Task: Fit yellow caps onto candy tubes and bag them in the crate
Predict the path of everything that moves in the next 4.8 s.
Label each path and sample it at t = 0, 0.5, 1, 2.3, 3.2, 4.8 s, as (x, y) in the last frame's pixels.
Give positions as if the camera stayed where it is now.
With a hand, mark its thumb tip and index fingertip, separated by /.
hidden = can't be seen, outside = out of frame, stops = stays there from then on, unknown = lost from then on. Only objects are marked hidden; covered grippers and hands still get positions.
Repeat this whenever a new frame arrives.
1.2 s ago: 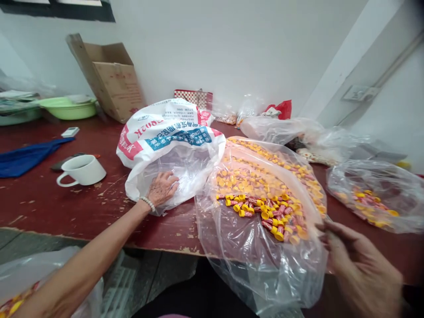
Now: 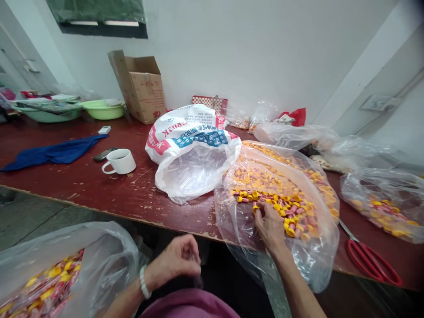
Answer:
pink candy tube with yellow cap: (256, 207) (215, 253) (205, 253) (185, 182) (191, 219) hidden
pink candy tube with yellow cap: hidden hidden hidden (261, 212) (221, 223) hidden
left hand: (199, 271)/(195, 256) (186, 286)/(192, 272) (205, 244)/(211, 259) (184, 183)/(190, 182) (206, 219)/(203, 215) unknown
right hand: (258, 208)/(256, 206) (221, 249)/(217, 248) (217, 240)/(218, 240) (257, 213)/(260, 207) (225, 225)/(225, 215) (235, 203)/(232, 199)

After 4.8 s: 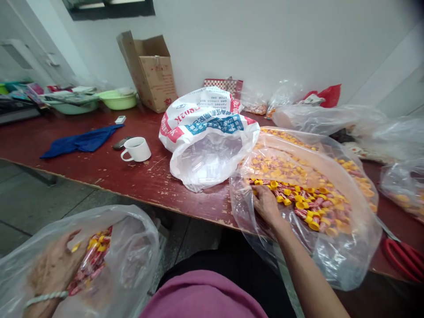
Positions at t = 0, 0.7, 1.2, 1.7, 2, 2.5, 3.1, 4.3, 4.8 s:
pink candy tube with yellow cap: hidden (256, 199) (219, 217) (191, 199) (197, 164) (208, 170) (214, 213) (55, 259) hidden
pink candy tube with yellow cap: hidden hidden hidden hidden (277, 196) (271, 196) (232, 210) hidden hidden
right hand: (252, 192)/(249, 188) (261, 195)/(261, 189) (226, 210)/(219, 202) (273, 198)/(270, 191) (282, 201)/(280, 195) (274, 197)/(274, 191) (225, 227)/(237, 197) unknown

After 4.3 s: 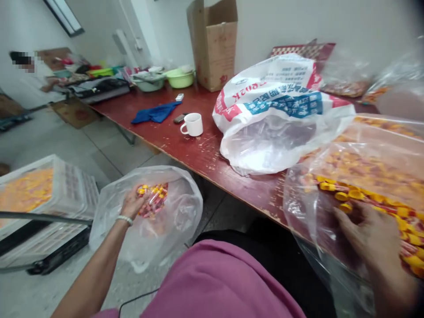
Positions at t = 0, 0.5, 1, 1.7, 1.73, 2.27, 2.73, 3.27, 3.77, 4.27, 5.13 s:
pink candy tube with yellow cap: hidden hidden hidden (300, 201) (299, 201) (277, 201) (244, 164) (249, 151) (255, 152) (266, 189) (267, 197)
pink candy tube with yellow cap: hidden hidden hidden hidden hidden hidden hidden (357, 210) (332, 203) (304, 191) (287, 207)
left hand: (153, 192)/(147, 185) (225, 161)/(233, 159) (267, 156)/(274, 158) (287, 196)/(280, 192) (288, 201)/(283, 199) (283, 186)/(285, 205) (252, 155)/(251, 158) (249, 149)/(254, 153) (256, 152)/(256, 150) (281, 203)/(290, 193) (292, 212)/(295, 211)

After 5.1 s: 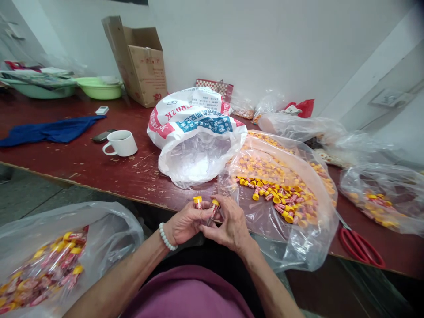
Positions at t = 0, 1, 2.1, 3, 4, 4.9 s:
pink candy tube with yellow cap: hidden hidden (249, 193) (197, 200) (178, 154) (201, 178)
right hand: (203, 224)/(210, 198) (258, 200)/(266, 192) (251, 194)/(250, 193) (245, 195)/(245, 188) (257, 197)/(257, 190) (256, 194)/(257, 191)

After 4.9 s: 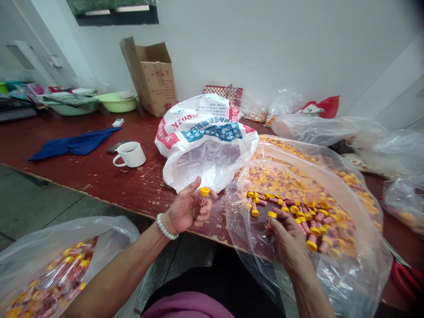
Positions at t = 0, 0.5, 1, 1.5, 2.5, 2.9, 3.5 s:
pink candy tube with yellow cap: (203, 197) (214, 210) (231, 224) (228, 231) (186, 198) (184, 163) (193, 178)
pink candy tube with yellow cap: (271, 220) (256, 215) hidden hidden hidden hidden hidden
left hand: (203, 180)/(216, 196) (212, 198)/(225, 212) (231, 229)/(236, 235) (233, 227)/(235, 237) (192, 189)/(197, 195) (190, 163)/(190, 165) (200, 181)/(199, 176)
right hand: (269, 215)/(272, 209) (261, 216)/(259, 204) (242, 229)/(236, 219) (231, 244)/(225, 229) (257, 217)/(259, 207) (258, 217)/(259, 212) (254, 215)/(258, 215)

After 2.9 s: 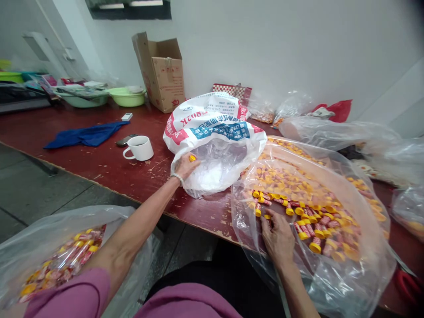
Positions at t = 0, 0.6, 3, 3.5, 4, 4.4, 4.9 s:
pink candy tube with yellow cap: (192, 159) (201, 173) hidden hidden hidden hidden hidden
pink candy tube with yellow cap: hidden hidden hidden hidden hidden (253, 206) (228, 220)
left hand: (199, 159)/(198, 161) (208, 177)/(206, 172) unknown
right hand: (264, 216)/(265, 211) (262, 213)/(265, 214) (277, 210)/(289, 203) (267, 206)/(265, 199) (285, 206)/(286, 201) (251, 202)/(252, 196) (257, 219)/(250, 203)

